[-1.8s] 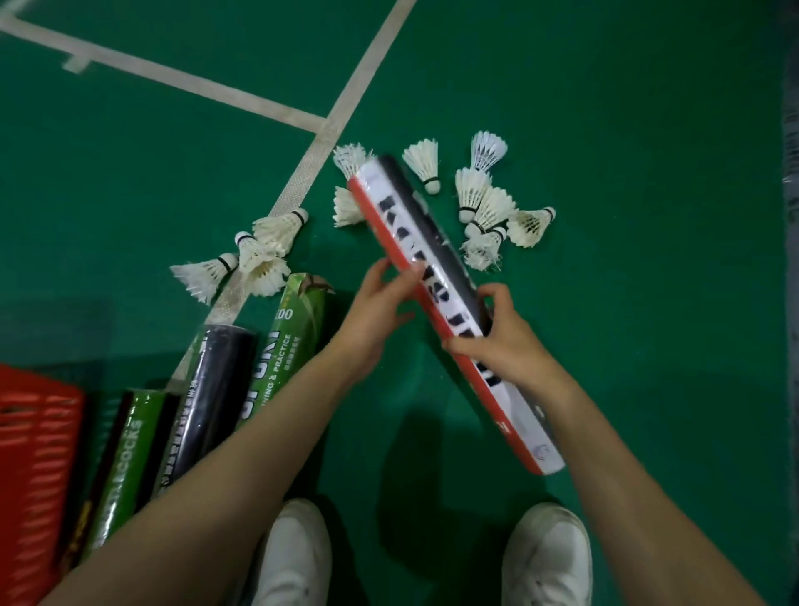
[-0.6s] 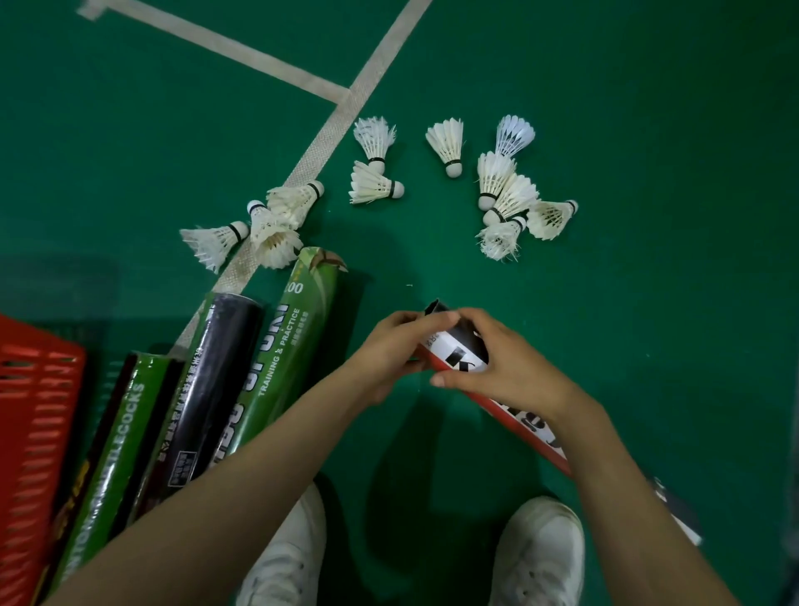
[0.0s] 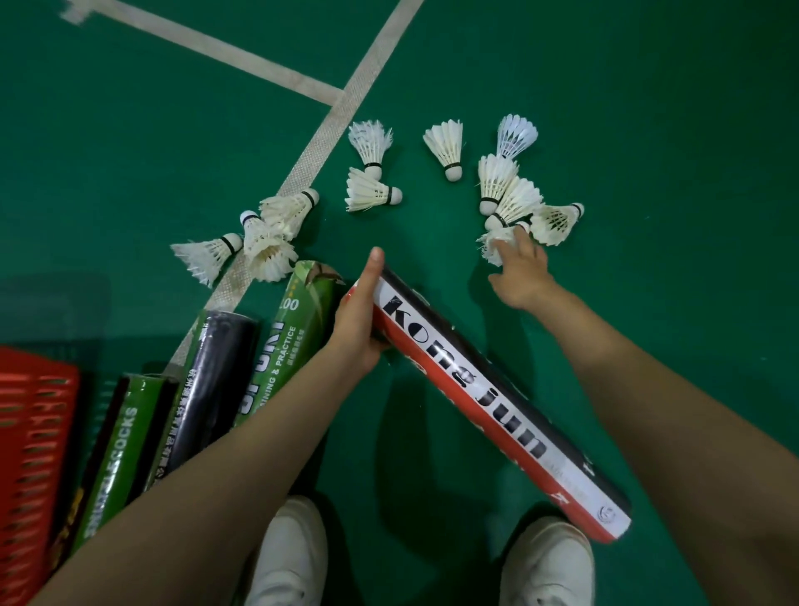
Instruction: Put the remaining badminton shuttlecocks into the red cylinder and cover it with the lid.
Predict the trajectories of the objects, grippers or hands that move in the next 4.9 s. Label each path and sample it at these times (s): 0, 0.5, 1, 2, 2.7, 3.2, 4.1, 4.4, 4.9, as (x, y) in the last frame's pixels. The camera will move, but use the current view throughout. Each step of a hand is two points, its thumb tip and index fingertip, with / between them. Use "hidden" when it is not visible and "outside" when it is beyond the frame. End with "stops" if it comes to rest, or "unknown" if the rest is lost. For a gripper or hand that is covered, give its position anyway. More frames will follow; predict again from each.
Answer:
red, white and black shuttlecock tube: (489, 405) (386, 443) (389, 485) (324, 406) (314, 460) (304, 488) (338, 433) (326, 446) (260, 503)
white feather shuttlecock: (499, 245) (469, 235) (401, 318) hidden hidden hidden hidden hidden hidden
white feather shuttlecock: (516, 202) (516, 202) (516, 202) (503, 207) (454, 268) hidden hidden hidden hidden
white feather shuttlecock: (556, 222) (556, 222) (556, 222) (556, 222) (556, 222) (556, 222) (504, 222) (466, 265) hidden
left hand: (388, 252)/(397, 283) (406, 263)/(417, 278) (452, 372)/(418, 329) (447, 267)/(428, 263) (422, 319)/(401, 306) (418, 344)/(394, 328) (447, 303)/(420, 296) (441, 310)/(416, 298) (373, 343)/(355, 319)
right hand: (500, 278)/(497, 236) (474, 223)/(480, 234) (424, 291)/(391, 311) (500, 223)/(512, 207) (478, 268)/(472, 249) (421, 280)/(409, 288) (517, 253)/(516, 215) (484, 245)/(484, 253) (367, 269)/(340, 305)

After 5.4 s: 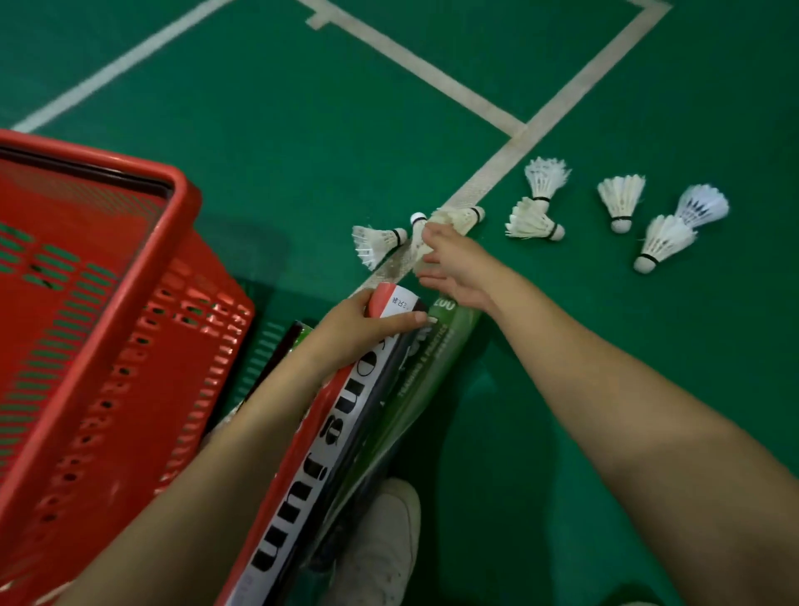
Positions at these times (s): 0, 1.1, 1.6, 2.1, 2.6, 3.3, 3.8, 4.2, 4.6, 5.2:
red, white and black shuttlecock tube: (322, 450) (296, 476) (320, 475) (321, 485) (328, 479) (327, 474) (316, 450) (305, 438) (325, 441) (386, 441)
nested pair of white shuttlecocks: (422, 237) (417, 288) (438, 333) (460, 309) (450, 341) (458, 317) hidden hidden hidden hidden
white feather shuttlecock: (377, 244) (377, 244) (377, 244) (377, 244) (377, 244) (377, 244) (377, 244) (370, 246) (437, 220) (483, 312)
left hand: (429, 316)/(400, 302) (384, 368)/(349, 318) (422, 400)/(400, 323) (425, 399)/(401, 334) (440, 407)/(420, 337) (425, 386)/(378, 287) (410, 342)/(370, 283) (389, 320)/(341, 280) (417, 331)/(370, 296) (508, 365)/(464, 313)
right hand: (421, 236)/(423, 229) (430, 271)/(431, 259) (425, 311)/(431, 303) (485, 291)/(485, 300) (443, 339)/(447, 330) (471, 304)/(463, 310) (446, 278)/(440, 276) (399, 268)/(366, 243) (438, 226)/(446, 232) (495, 281)/(472, 293)

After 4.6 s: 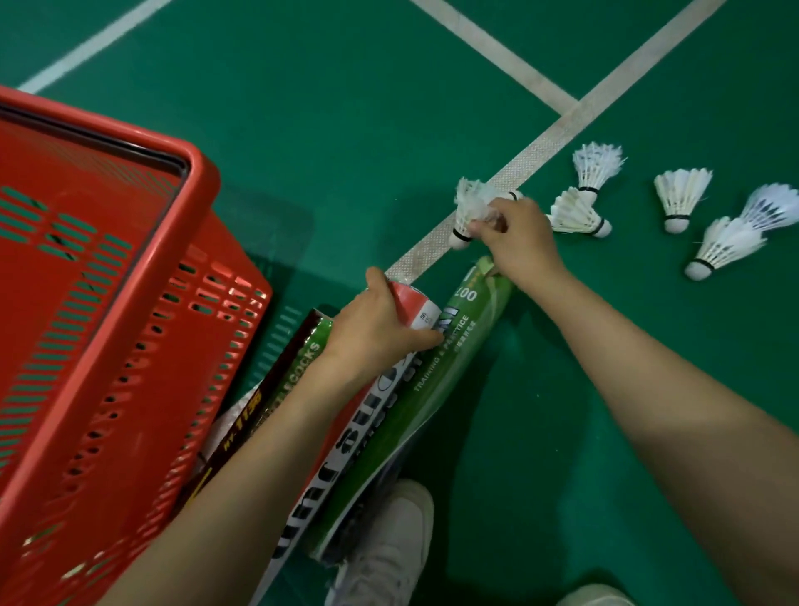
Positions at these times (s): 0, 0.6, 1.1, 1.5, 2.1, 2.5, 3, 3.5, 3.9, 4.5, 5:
red, white and black shuttlecock tube: (340, 444) (404, 452) (462, 424) (502, 412) (500, 406) (504, 427) (511, 424) (553, 355) (559, 354) (524, 388) (485, 441)
white feather shuttlecock: (471, 210) (521, 324) (619, 298) (633, 290) (623, 269) hidden hidden hidden hidden hidden hidden
white feather shuttlecock: (724, 246) (724, 246) (724, 246) (717, 235) (669, 265) (679, 268) hidden hidden hidden hidden hidden
bluish-white shuttlecock: (770, 207) (770, 207) (770, 207) (770, 207) (770, 207) (770, 207) (770, 207) (759, 208) (733, 220) (659, 271) hidden
left hand: (443, 334)/(394, 292) (542, 383)/(497, 320) (647, 345)/(587, 304) (662, 324)/(602, 297) (664, 306)/(610, 291) (706, 317)/(651, 286) (721, 314)/(661, 286) (728, 264)/(671, 263) (713, 273)/(665, 266) (679, 298)/(639, 286) (666, 356)/(615, 334)
right hand: (473, 218)/(480, 225) (539, 292)/(508, 300) (668, 282)/(692, 261) (686, 256)/(749, 210) (706, 247)/(698, 239) (746, 246)/(688, 241) (730, 243)/(686, 258) (743, 220)/outside (728, 217)/outside (686, 256)/(674, 247) (628, 282)/(580, 285)

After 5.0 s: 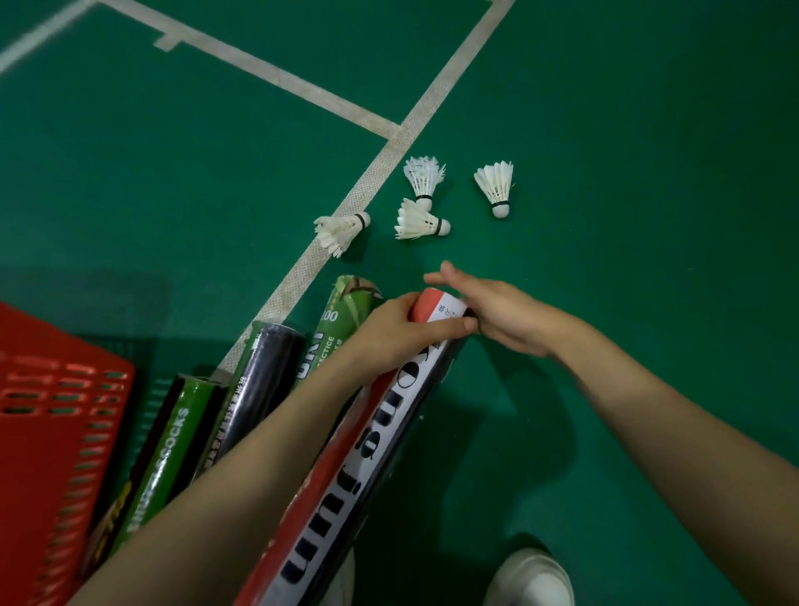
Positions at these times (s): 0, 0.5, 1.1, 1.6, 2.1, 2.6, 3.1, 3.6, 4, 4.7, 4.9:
red, white and black shuttlecock tube: (356, 450) (318, 429) (314, 451) (311, 495) (298, 460) (253, 437) (273, 455) (312, 483) (342, 445) (379, 392) (377, 390)
white feather shuttlecock: (419, 221) (410, 217) (449, 232) (434, 301) (367, 291) hidden hidden hidden hidden hidden hidden
white feather shuttlecock: (340, 231) (340, 231) (340, 231) (340, 231) (340, 231) (345, 223) (399, 229) (392, 301) hidden hidden hidden
white feather shuttlecock: (494, 186) (494, 186) (494, 186) (494, 186) (494, 186) (494, 186) (494, 186) (494, 186) (494, 186) (485, 190) (482, 213)
left hand: (478, 323)/(452, 315) (413, 291)/(388, 293) (409, 314)/(388, 316) (421, 353)/(400, 342) (390, 318)/(360, 290) (324, 301)/(308, 295) (365, 320)/(354, 301) (417, 340)/(385, 276) (449, 303)/(414, 288) (459, 273)/(426, 264) (455, 273)/(424, 266)
right hand: (434, 269)/(413, 281) (423, 249)/(389, 216) (462, 236)/(463, 237) (442, 281)/(444, 287) (385, 264)/(371, 270) (374, 259)/(340, 228) (401, 243)/(410, 237) (398, 284)/(383, 301) (438, 258)/(429, 266) (506, 208)/(492, 162) (492, 209)/(487, 202)

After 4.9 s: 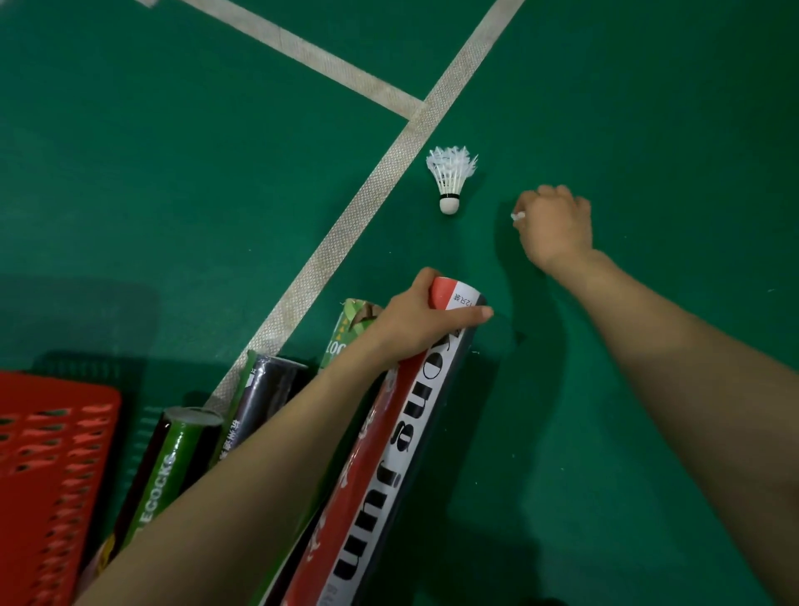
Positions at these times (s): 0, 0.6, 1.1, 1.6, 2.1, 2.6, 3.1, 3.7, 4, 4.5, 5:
red, white and black shuttlecock tube: (390, 444) (373, 486) (362, 497) (344, 420) (249, 455) outside (272, 542) (316, 532) (342, 526) (353, 502) (358, 505)
white feather shuttlecock: (519, 217) (479, 280) hidden hidden hidden hidden hidden hidden hidden hidden hidden
frayed white shuttlecock: (451, 176) (451, 176) (451, 176) (445, 174) (417, 259) (382, 450) (419, 400) (410, 474) (398, 492) (411, 469) (422, 476)
light green Sport 007 tube: (347, 335) (347, 335) (347, 335) (347, 335) (347, 335) (347, 335) (380, 421) (408, 406) stops
glossy black and green tube: (258, 400) (258, 400) (258, 400) (258, 400) (258, 400) (258, 400) (258, 400) (258, 400) (258, 400) (240, 504) outside
green and black tube with yellow lettering: (159, 481) (159, 481) (159, 481) (159, 481) (159, 481) (159, 481) (159, 481) (159, 481) (159, 481) (159, 481) (154, 565)
left hand: (488, 308)/(448, 289) (504, 335)/(449, 265) (485, 364)/(429, 306) (420, 316)/(368, 242) (340, 363)/(306, 278) (281, 506)/(256, 394) (365, 481)/(362, 394) (332, 390)/(300, 365) (304, 382)/(333, 388) (275, 507)/(219, 455) (171, 538)/(131, 489)
right hand: (532, 214)/(526, 203) (501, 248)/(471, 239) (453, 267)/(439, 272) (436, 199)/(454, 142) (411, 249)/(414, 229) (337, 441)/(363, 435) (398, 386)/(384, 392) (329, 467)/(361, 441) (304, 511)/(324, 475) (318, 477)/(344, 447) (325, 477)/(351, 455)

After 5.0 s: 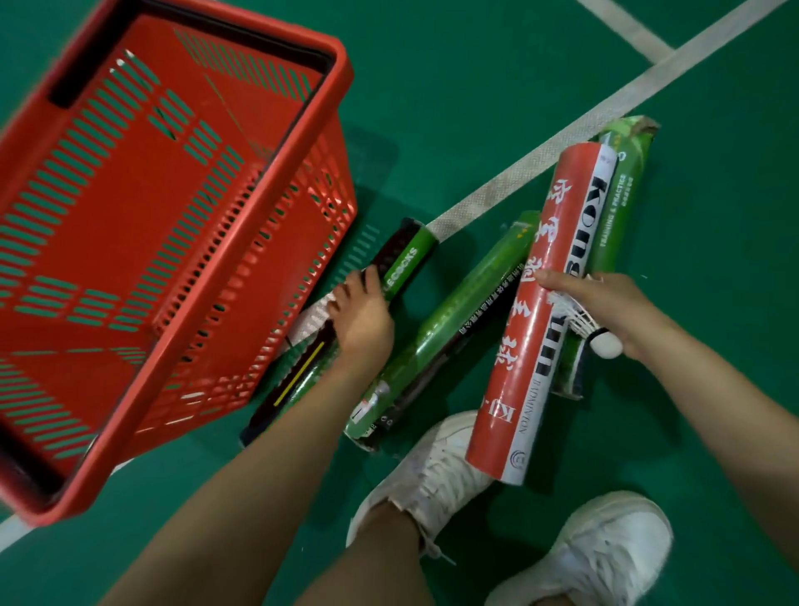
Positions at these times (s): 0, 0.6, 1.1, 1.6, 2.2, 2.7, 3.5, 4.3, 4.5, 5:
red, white and black shuttlecock tube: (543, 312) (541, 301) (515, 305) (485, 331) (496, 303) (505, 302) (580, 321) (647, 347) (638, 353) (549, 313)
frayed white shuttlecock: (587, 325) (580, 320) (654, 269) (712, 218) (697, 209) (679, 181) hidden hidden hidden hidden
green and black tube with yellow lettering: (340, 331) (427, 279) stops
left hand: (373, 307)/(361, 263) (526, 283)/(504, 274) (541, 327)/(517, 253) (494, 362)/(495, 283) (488, 345)/(498, 261) (504, 344)/(516, 258) (580, 357)/(596, 272) (697, 385)/(681, 314) (690, 395)/(672, 323) (604, 341)/(565, 268)
right hand: (535, 277)/(547, 281) (532, 270)/(539, 276) (653, 205)/(658, 231) (768, 173)/(743, 198) (696, 202)/(677, 212) (686, 185)/(648, 188) (778, 222)/(774, 222) outside outside (720, 243)/(723, 245)

